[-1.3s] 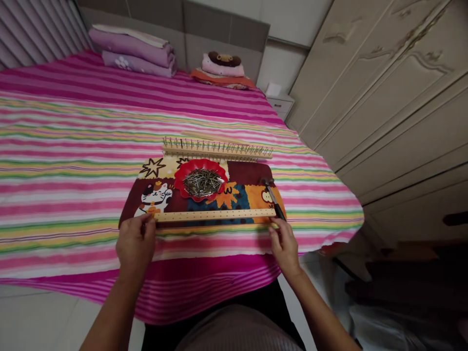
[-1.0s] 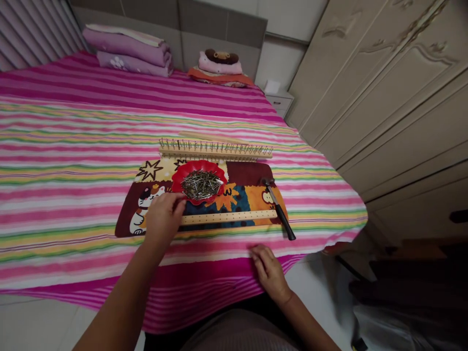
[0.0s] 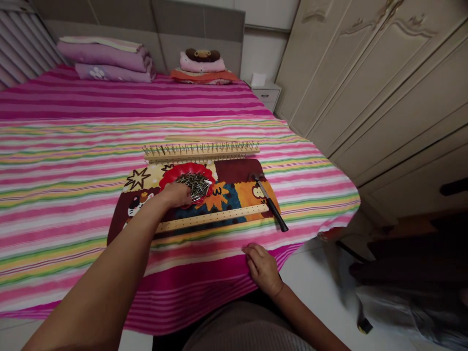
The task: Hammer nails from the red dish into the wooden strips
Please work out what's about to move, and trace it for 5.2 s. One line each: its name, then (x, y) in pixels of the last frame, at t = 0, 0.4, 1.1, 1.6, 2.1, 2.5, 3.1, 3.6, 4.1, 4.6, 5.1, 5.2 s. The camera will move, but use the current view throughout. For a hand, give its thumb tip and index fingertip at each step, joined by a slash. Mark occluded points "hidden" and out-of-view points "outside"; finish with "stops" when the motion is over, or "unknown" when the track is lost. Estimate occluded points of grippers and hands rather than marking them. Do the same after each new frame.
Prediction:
claw hammer with black handle: (269, 202) (269, 202) (269, 202) (269, 202) (269, 202) (270, 202) (292, 213) (246, 238) (232, 247) (217, 251) (160, 251) (154, 251)
metal nail: hidden hidden hidden (182, 187) (163, 201) (137, 226) (124, 242) (133, 228) (138, 229) (143, 232) stops
left hand: (189, 202)/(187, 203) (189, 202)/(189, 203) (188, 201)/(188, 202) (182, 189)/(180, 187) (158, 206)/(155, 198) (129, 230)/(127, 225) (122, 242)/(121, 240) (132, 226)/(131, 225) (135, 230)/(136, 228) (140, 235)/(143, 232) (141, 236)/(147, 238) (142, 237)/(148, 236)
right hand: (250, 256)/(240, 250) (249, 256)/(240, 251) (249, 256)/(240, 250) (249, 256)/(240, 251) (250, 257)/(241, 253) (276, 210)/(272, 202) (283, 221)/(283, 215) (244, 252)/(243, 247) (231, 261)/(229, 255) (218, 265)/(214, 263) (166, 263)/(154, 247) (162, 263)/(147, 245)

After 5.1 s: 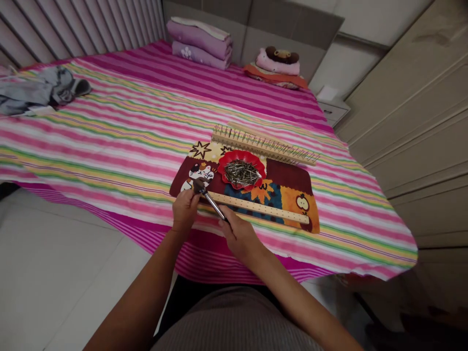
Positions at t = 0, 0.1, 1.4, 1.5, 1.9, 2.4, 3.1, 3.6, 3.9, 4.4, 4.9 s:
claw hammer with black handle: (219, 211) (217, 208) (292, 229) (292, 228) (293, 228) (293, 230) (289, 231) (289, 232) (289, 232) (248, 215) (231, 210)
metal nail: hidden hidden hidden hidden hidden (238, 171) (200, 192) (203, 192) stops
left hand: (197, 194)/(199, 197) (198, 194)/(200, 196) (226, 180)/(227, 179) (232, 176)/(233, 175) (248, 173)/(248, 174) (238, 172)/(236, 170) (201, 195)/(196, 194) (203, 193)/(202, 192) (204, 193)/(202, 193) (205, 194)/(206, 195) (205, 196)/(205, 198)
right hand: (222, 222)/(214, 205) (222, 220)/(214, 201) (287, 237)/(284, 227) (286, 238)/(283, 227) (286, 237)/(283, 227) (286, 238)/(283, 227) (285, 239)/(284, 229) (285, 240)/(283, 229) (285, 239)/(283, 228) (249, 231)/(240, 211) (236, 224)/(227, 204)

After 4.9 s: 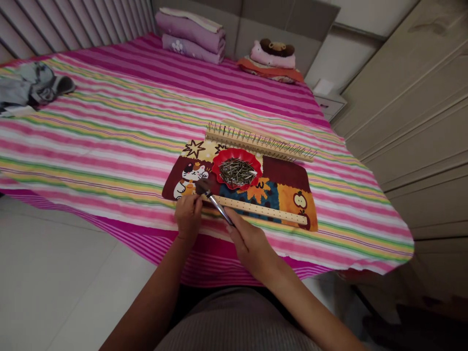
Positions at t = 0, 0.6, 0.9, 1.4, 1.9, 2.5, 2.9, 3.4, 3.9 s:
claw hammer with black handle: (224, 214) (297, 215) (295, 216) (295, 216) (296, 217) (296, 217) (296, 217) (274, 217) (231, 208)
metal nail: hidden hidden hidden hidden (224, 172) (203, 191) stops
left hand: (199, 197)/(200, 199) (199, 196)/(197, 193) (223, 176)/(222, 175) (230, 167)/(226, 168) (224, 168)/(218, 168) (205, 192)/(202, 192) (206, 192)/(204, 193) (208, 193)/(207, 194) (208, 195)/(208, 197)
right hand: (231, 227)/(222, 206) (295, 226)/(297, 212) (294, 225)/(296, 211) (293, 225)/(295, 211) (294, 225)/(296, 211) (294, 225)/(295, 212) (294, 225)/(296, 212) (276, 231)/(271, 213) (237, 225)/(229, 203)

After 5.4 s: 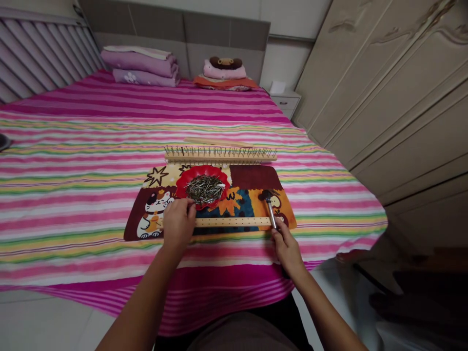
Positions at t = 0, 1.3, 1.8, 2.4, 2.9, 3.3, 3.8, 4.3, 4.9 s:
metal nail: hidden (194, 185) (190, 185) (169, 221) (170, 229) (172, 226) (174, 228) (176, 223) (178, 223)
left hand: (191, 203)/(192, 202) (200, 191)/(194, 191) (191, 189)/(187, 189) (166, 227)/(167, 212) (172, 235)/(168, 229) (172, 230)/(167, 225) (174, 229)/(170, 229) (176, 226)/(175, 224) (179, 225)/(179, 224)

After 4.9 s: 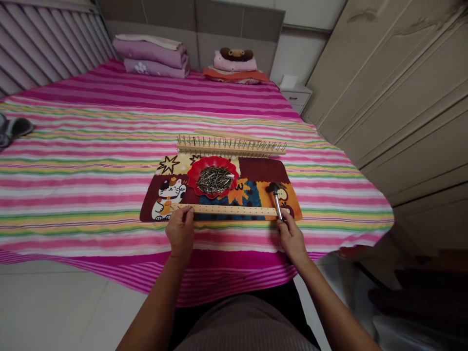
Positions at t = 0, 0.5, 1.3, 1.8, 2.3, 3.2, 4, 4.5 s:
claw hammer with black handle: (279, 212) (224, 223) (243, 213) (279, 208) stops
left hand: (191, 210)/(191, 209) (192, 210)/(193, 210) (193, 211)/(194, 210) (186, 205)/(187, 204) (200, 178)/(199, 179) (193, 180)/(187, 180) (205, 172)/(202, 173) (201, 164)/(199, 166)
right hand: (280, 221)/(278, 211) (232, 236)/(222, 220) (248, 227)/(241, 208) (280, 215)/(278, 205) stops

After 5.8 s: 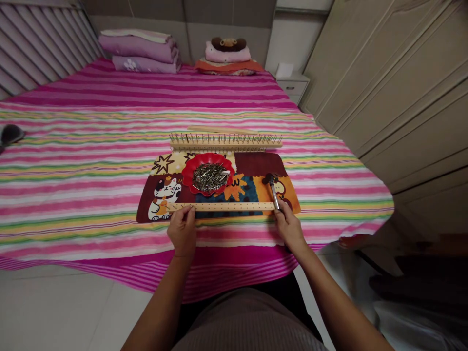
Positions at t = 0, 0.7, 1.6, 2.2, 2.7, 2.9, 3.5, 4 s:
claw hammer with black handle: (276, 202) (238, 214) (212, 214) (243, 206) (287, 201) (294, 212) stops
left hand: (191, 208)/(191, 207) (194, 208)/(194, 208) (194, 209)/(196, 208) (194, 209)/(196, 209) (194, 209)/(196, 209) (195, 209)/(196, 210) (194, 178)/(196, 178) (202, 172)/(201, 175)
right hand: (276, 209)/(274, 200) (246, 231)/(237, 214) (221, 233)/(210, 209) (248, 219)/(242, 203) (286, 204)/(284, 196) (290, 206)/(291, 202) (291, 209)/(292, 208) (292, 209)/(292, 206)

